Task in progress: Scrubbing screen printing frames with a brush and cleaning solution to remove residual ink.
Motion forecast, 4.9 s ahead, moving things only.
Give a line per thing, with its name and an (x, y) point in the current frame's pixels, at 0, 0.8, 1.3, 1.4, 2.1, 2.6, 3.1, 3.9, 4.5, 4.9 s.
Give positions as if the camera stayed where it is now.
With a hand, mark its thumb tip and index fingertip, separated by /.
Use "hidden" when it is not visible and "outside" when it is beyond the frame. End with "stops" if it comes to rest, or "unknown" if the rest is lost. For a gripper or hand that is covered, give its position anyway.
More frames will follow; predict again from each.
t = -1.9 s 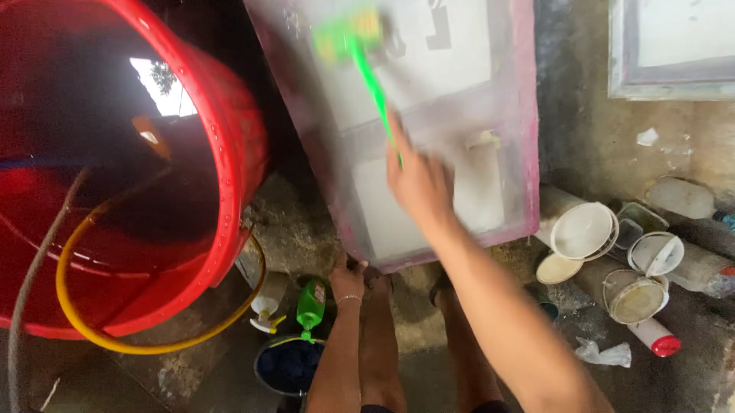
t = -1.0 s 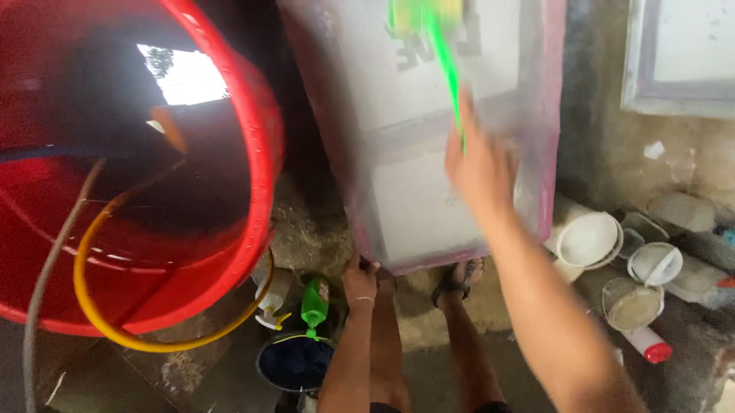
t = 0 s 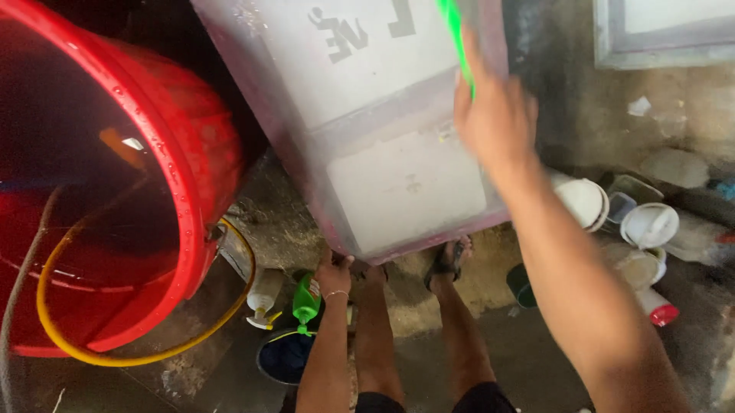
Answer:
green long-handled scrub brush: (451, 17) (286, 78) outside outside outside (380, 52) (370, 66) (452, 94) (444, 105) (394, 124)
screen printing frame with LOVE stencil: (379, 115) (387, 106) (390, 106) (393, 107) (385, 108) (379, 111) (382, 109) (385, 106) (381, 107) (390, 106)
right hand: (463, 81)/(462, 32) (333, 153)/(316, 111) (385, 71)/(396, 91) (416, 63)/(429, 8) (417, 87)/(428, 82) (404, 128)/(409, 87) (376, 153)/(381, 113) (451, 174)/(463, 132) (447, 180)/(455, 156) (394, 206)/(406, 178)

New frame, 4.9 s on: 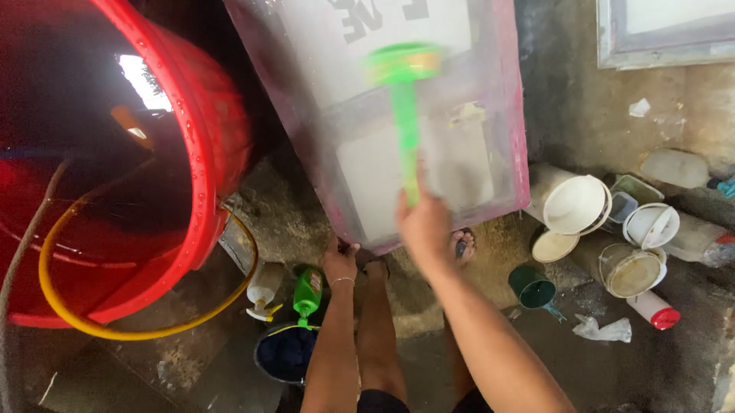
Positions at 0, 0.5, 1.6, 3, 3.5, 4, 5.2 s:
green long-handled scrub brush: (404, 108) (458, 93) (374, 5) (570, 112) (676, 145) (636, 266) (548, 46)
screen printing frame with LOVE stencil: (396, 101) (394, 103) (404, 107) (375, 108) (405, 132) (412, 140) (380, 115)
left hand: (356, 243)/(333, 231) (358, 243)/(336, 234) (355, 246)/(336, 235) (334, 244)/(323, 251) (339, 293)/(339, 290) (383, 343)/(401, 330) (333, 230)/(310, 236)
right hand: (403, 190)/(415, 163) (454, 173)/(467, 154) (383, 52)/(377, 1) (533, 169)/(537, 175) (654, 217)/(645, 212) (579, 306)/(572, 337) (493, 131)/(514, 133)

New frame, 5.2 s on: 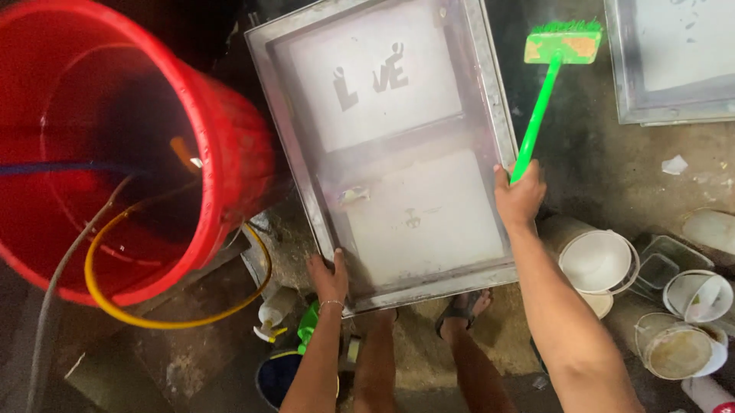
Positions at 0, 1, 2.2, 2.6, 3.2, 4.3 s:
green long-handled scrub brush: (547, 92) (631, 249) (570, 259) (570, 265) (598, 275) (389, 249)
screen printing frame with LOVE stencil: (388, 149) (376, 116) hidden hidden (389, 128) (411, 149)
left hand: (336, 249)/(318, 255) (331, 234)/(312, 239) unknown
right hand: (498, 169)/(518, 171) (585, 299)/(576, 297) (567, 271)/(565, 265) (567, 280)/(573, 265) (606, 310)/(611, 292) (408, 303)/(405, 272)

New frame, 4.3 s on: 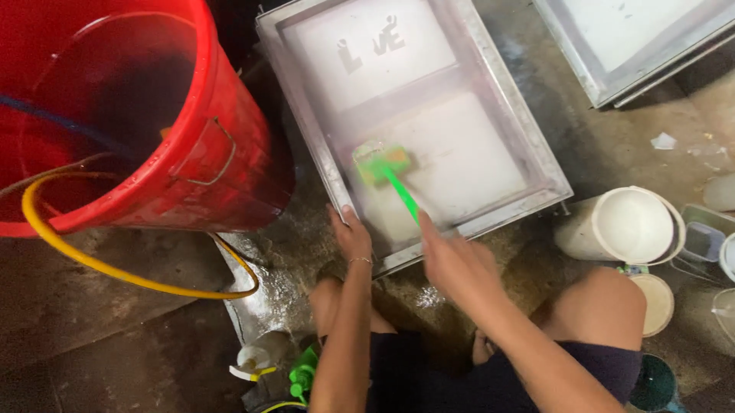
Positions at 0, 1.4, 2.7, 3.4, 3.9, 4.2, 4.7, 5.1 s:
green long-handled scrub brush: (395, 184) (444, 247) (430, 128) (487, 222) (511, 180) (496, 125) (539, 208) (527, 212)
right hand: (426, 247)/(417, 218) (489, 320)/(487, 280) (464, 168)/(452, 144) (535, 269)/(519, 240) (549, 228)/(534, 201) (533, 176)/(520, 148) (571, 277)/(570, 238) (543, 282)/(546, 281)

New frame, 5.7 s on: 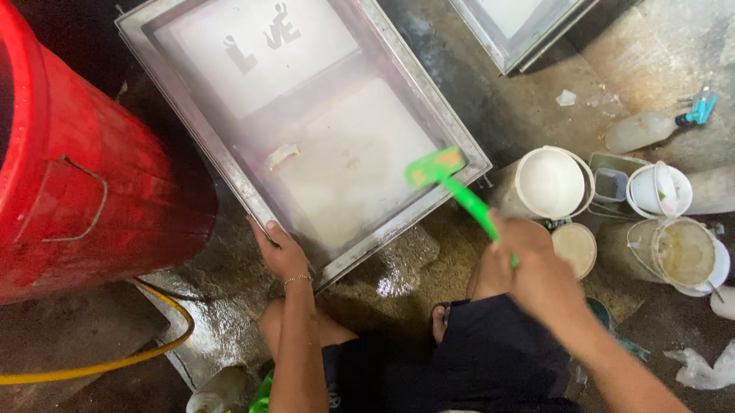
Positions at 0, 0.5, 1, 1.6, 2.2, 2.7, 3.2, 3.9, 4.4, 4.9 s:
green long-handled scrub brush: (459, 192) (323, 222) (348, 208) (317, 152) (325, 210) (355, 251) (430, 198) (336, 150) (359, 156) (326, 148)
screen printing frame with LOVE stencil: (307, 115) (312, 109) (313, 106) (312, 106) (303, 99) (311, 103) (310, 109) (311, 107) (305, 110) (313, 107)
right hand: (470, 291)/(458, 259) (379, 271)/(361, 244) (404, 262)/(385, 230) (368, 189)/(349, 166) (391, 266)/(358, 221) (419, 307)/(389, 258) (468, 249)/(456, 236) (385, 196)/(362, 166) (414, 199)/(391, 177) (376, 194)/(360, 166)

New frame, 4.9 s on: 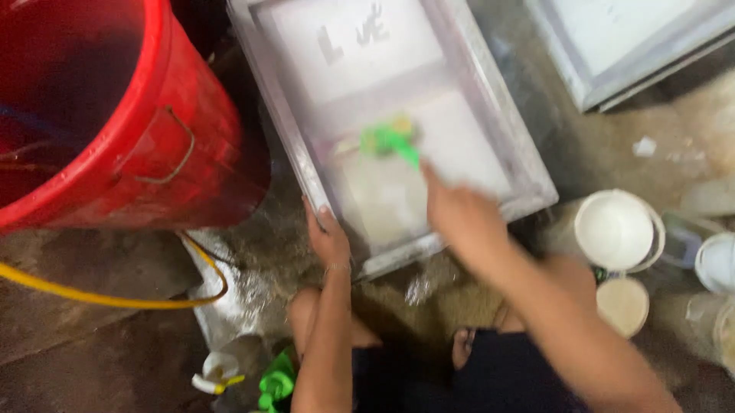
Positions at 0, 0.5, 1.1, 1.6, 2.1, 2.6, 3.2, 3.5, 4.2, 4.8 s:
green long-handled scrub brush: (401, 146) (428, 107) (481, 172) (515, 189) (508, 175) (517, 203) (413, 251) (481, 217) (628, 252) (594, 250)
screen printing frame with LOVE stencil: (388, 106) (390, 109) (386, 107) (384, 108) (381, 108) (382, 109) (384, 105) (386, 107) (375, 110) (371, 106)
right hand: (442, 201)/(429, 171) (460, 146)/(450, 125) (530, 227)/(510, 188) (565, 249)/(546, 207) (551, 224)/(532, 184) (551, 262)/(542, 222) (456, 322)/(443, 279) (498, 285)/(501, 272) (651, 288)/(650, 268) (615, 268)/(602, 252)

